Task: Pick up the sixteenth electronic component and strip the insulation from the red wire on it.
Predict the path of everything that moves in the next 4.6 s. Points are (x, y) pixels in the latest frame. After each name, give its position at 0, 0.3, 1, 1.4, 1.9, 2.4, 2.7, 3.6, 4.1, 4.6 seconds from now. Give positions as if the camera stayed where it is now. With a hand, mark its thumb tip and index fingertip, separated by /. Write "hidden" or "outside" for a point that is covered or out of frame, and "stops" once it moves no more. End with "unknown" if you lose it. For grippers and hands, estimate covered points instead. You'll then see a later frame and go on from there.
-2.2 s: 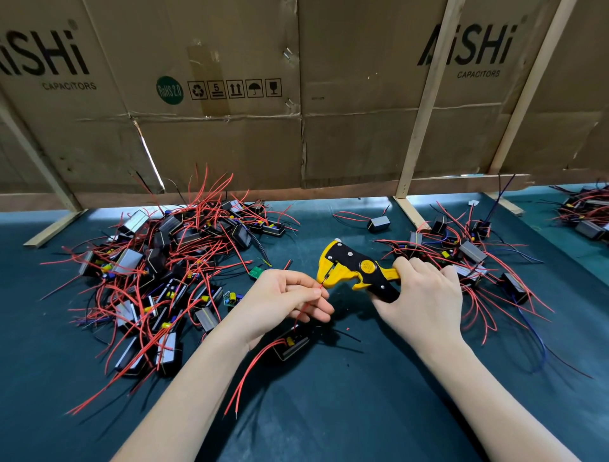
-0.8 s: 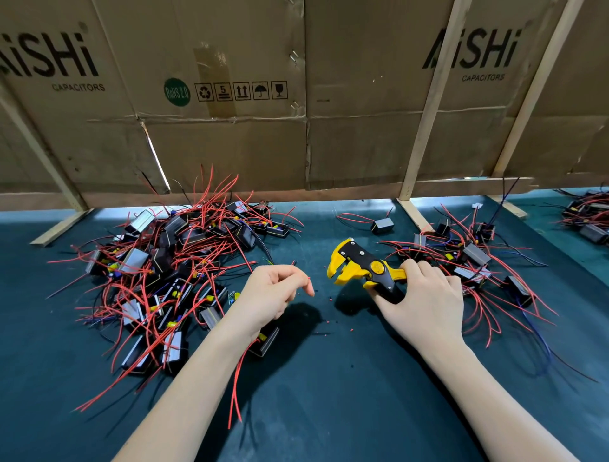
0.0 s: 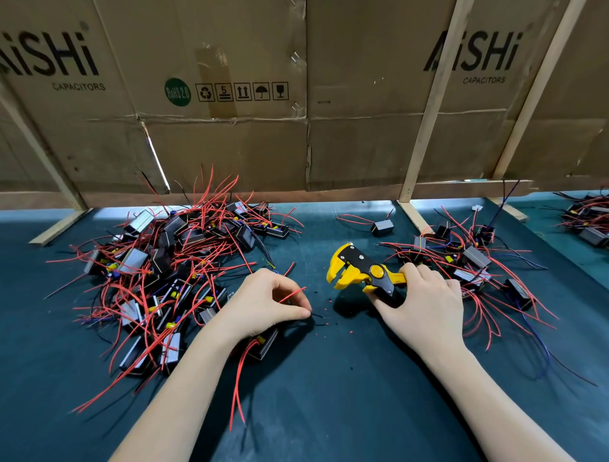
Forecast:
yellow and black wire stripper: (365, 270) (361, 275) (358, 275) (361, 271) (359, 271) (362, 271) (359, 273) (358, 275) stops
black and silver component with red wires: (263, 342) (266, 340) (280, 343) (290, 346) (294, 346) (293, 345) (294, 346) (294, 350) (292, 352) (292, 355)
left hand: (308, 313)/(308, 313) (304, 298)/(309, 305) (316, 286)/(320, 296) (320, 282)/(325, 291) (320, 281)/(326, 290) (323, 287)/(326, 294) (322, 293)/(322, 297) (321, 297)/(319, 299) (314, 299)/(316, 303) (314, 302)/(314, 305)
right hand: (370, 293)/(404, 287) (375, 300)/(405, 286) (375, 298)/(404, 284) (375, 297)/(407, 284) (373, 294)/(405, 287) (373, 298)/(405, 294) (374, 297)/(404, 294) (370, 299)/(401, 295) (366, 298)/(398, 294) (369, 305)/(401, 304)

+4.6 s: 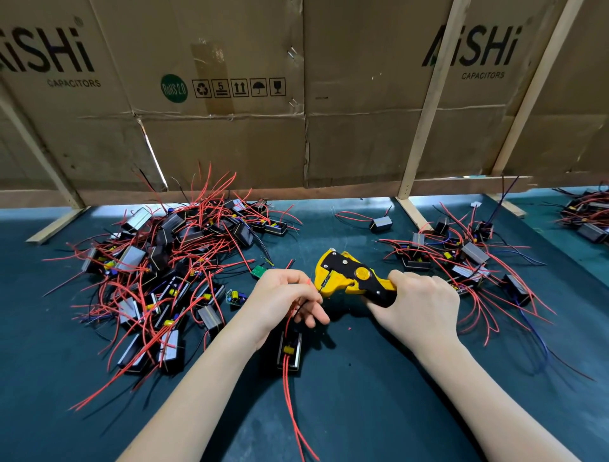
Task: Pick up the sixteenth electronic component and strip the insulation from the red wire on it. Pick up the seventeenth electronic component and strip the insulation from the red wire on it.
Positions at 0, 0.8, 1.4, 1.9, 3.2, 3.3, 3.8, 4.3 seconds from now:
yellow and black wire stripper: (353, 274) (355, 275) (353, 277) (346, 281) (355, 278) (354, 276) (375, 289) (387, 245)
black and silver component with red wires: (290, 351) (292, 349) (292, 351) (287, 354) (252, 337) (249, 342) (491, 244) (522, 279)
left hand: (312, 299)/(312, 302) (316, 295)/(317, 298) (315, 296)/(315, 300) (311, 300)/(307, 303) (303, 308)/(297, 310) (300, 311)/(293, 315) (425, 229)/(420, 189) (241, 279)/(229, 276)
right hand: (367, 302)/(399, 300) (368, 297)/(397, 292) (366, 304)/(395, 302) (356, 300)/(387, 304) (358, 294)/(391, 296) (359, 293)/(390, 294) (359, 294)/(390, 293) (371, 263)/(385, 282)

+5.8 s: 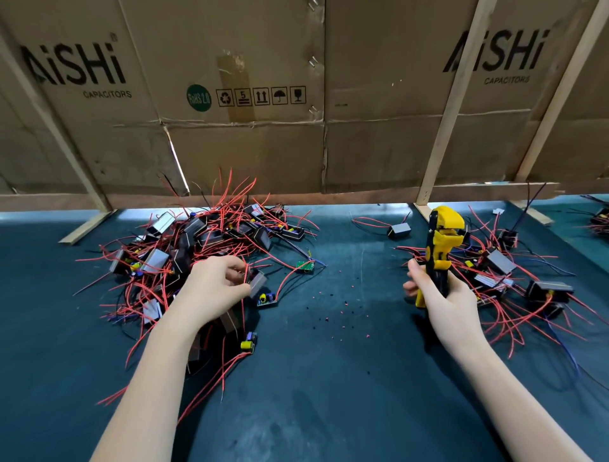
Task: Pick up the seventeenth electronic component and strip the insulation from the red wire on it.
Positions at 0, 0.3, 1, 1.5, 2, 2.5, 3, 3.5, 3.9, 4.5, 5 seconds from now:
yellow and black wire stripper: (439, 252) (443, 254) (441, 253) (438, 254) (410, 253) (392, 265) (385, 273) (374, 281) stops
black and silver component with red wires: (255, 283) (259, 286) (257, 271) (273, 256) (311, 331) (312, 327) (313, 331) (321, 338) (328, 340) (325, 341) (321, 339)
left hand: (246, 289)/(245, 274) (218, 283)/(239, 261) (261, 269)/(255, 264) (276, 260)/(284, 226) (320, 300)/(330, 272) (323, 310)/(320, 297) (334, 318)/(330, 319) (339, 307)/(339, 311) (342, 305)/(334, 314) (340, 306)/(340, 311) (338, 311)/(339, 316)
right hand: (414, 263)/(410, 278) (416, 263)/(412, 277) (413, 264)/(410, 279) (408, 264)/(410, 277) (391, 277)/(397, 278) (381, 286)/(405, 293) (384, 294)/(420, 290) (384, 300)/(424, 287) (382, 294)/(422, 285) (383, 296)/(424, 297) (386, 302)/(423, 295)

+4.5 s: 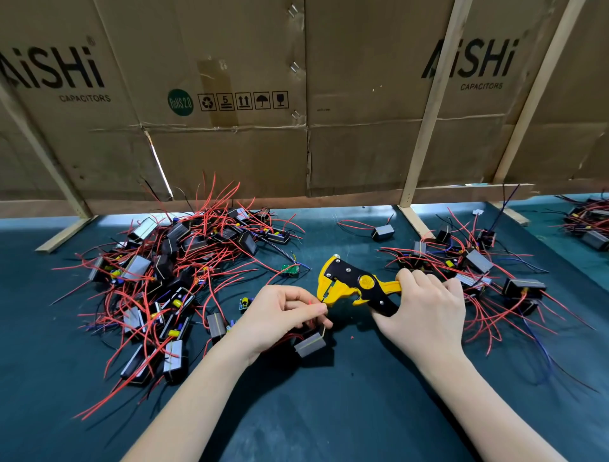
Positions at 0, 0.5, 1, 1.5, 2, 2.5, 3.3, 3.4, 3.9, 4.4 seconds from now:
left hand: (324, 308)/(324, 314) (322, 313)/(323, 319) (324, 318)/(322, 325) (321, 317)/(318, 322) (319, 317)/(319, 322) (321, 316)/(320, 323) (320, 318)/(316, 322) (320, 318)/(315, 323) (321, 319)/(316, 325) (314, 333)/(316, 324)
right hand: (367, 297)/(406, 297) (370, 303)/(405, 295) (373, 305)/(403, 302) (372, 304)/(403, 298) (369, 309)/(400, 297) (370, 312)/(401, 305) (367, 315)/(399, 308) (367, 317)/(399, 311) (372, 321)/(401, 319) (370, 304)/(405, 290)

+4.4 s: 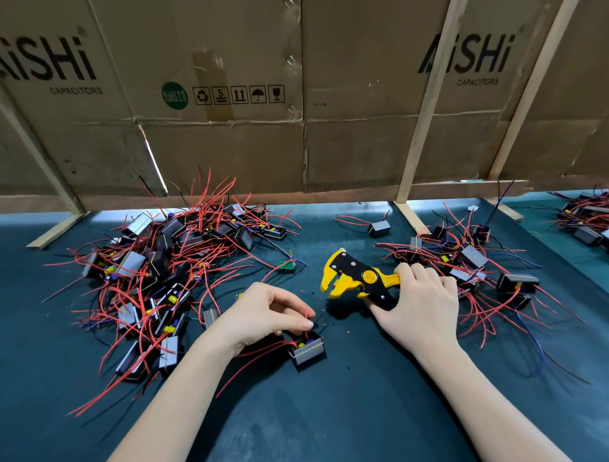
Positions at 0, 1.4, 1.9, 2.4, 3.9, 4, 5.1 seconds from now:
yellow and black wire stripper: (359, 277) (346, 289) stops
left hand: (311, 328)/(312, 319) (313, 321)/(310, 317) (313, 317)/(310, 314) (312, 314)/(309, 312) (314, 315)/(297, 304) stops
right hand: (366, 299)/(401, 285) (365, 311)/(391, 297) (365, 307)/(391, 289) (364, 309)/(391, 299) (362, 309)/(391, 298) (362, 309)/(390, 299) (361, 310)/(391, 305)

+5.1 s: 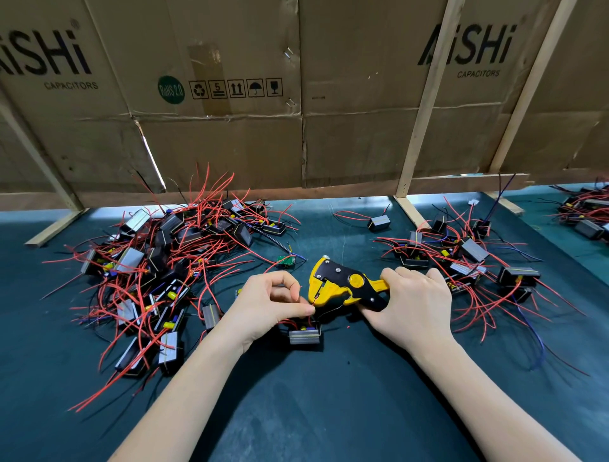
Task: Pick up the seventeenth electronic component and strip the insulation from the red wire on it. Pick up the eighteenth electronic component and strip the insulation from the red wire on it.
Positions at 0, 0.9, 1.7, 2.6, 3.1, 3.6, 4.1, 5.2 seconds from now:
yellow and black wire stripper: (346, 284) (350, 281) (382, 252) (406, 245) (413, 247) (407, 249) (400, 257) (360, 266)
black and silver component with red wires: (304, 334) (280, 353) (388, 224) stops
small bare circuit board with red and black wires: hidden hidden (244, 294) (244, 294) (258, 308) (267, 291) (248, 328) (275, 356)
left hand: (312, 312)/(294, 301) (306, 325)/(311, 323) (213, 239)/(218, 227) (250, 267)/(243, 268) (267, 279)/(261, 279) (262, 256)/(266, 263) (275, 263)/(280, 272) (320, 285)/(325, 296)
right hand: (361, 305)/(391, 300) (363, 303)/(392, 286) (362, 269)/(386, 271) (381, 264)/(380, 265) (368, 288)/(383, 268) (367, 294)/(383, 273) (372, 291)/(386, 289) (372, 297)/(400, 282)

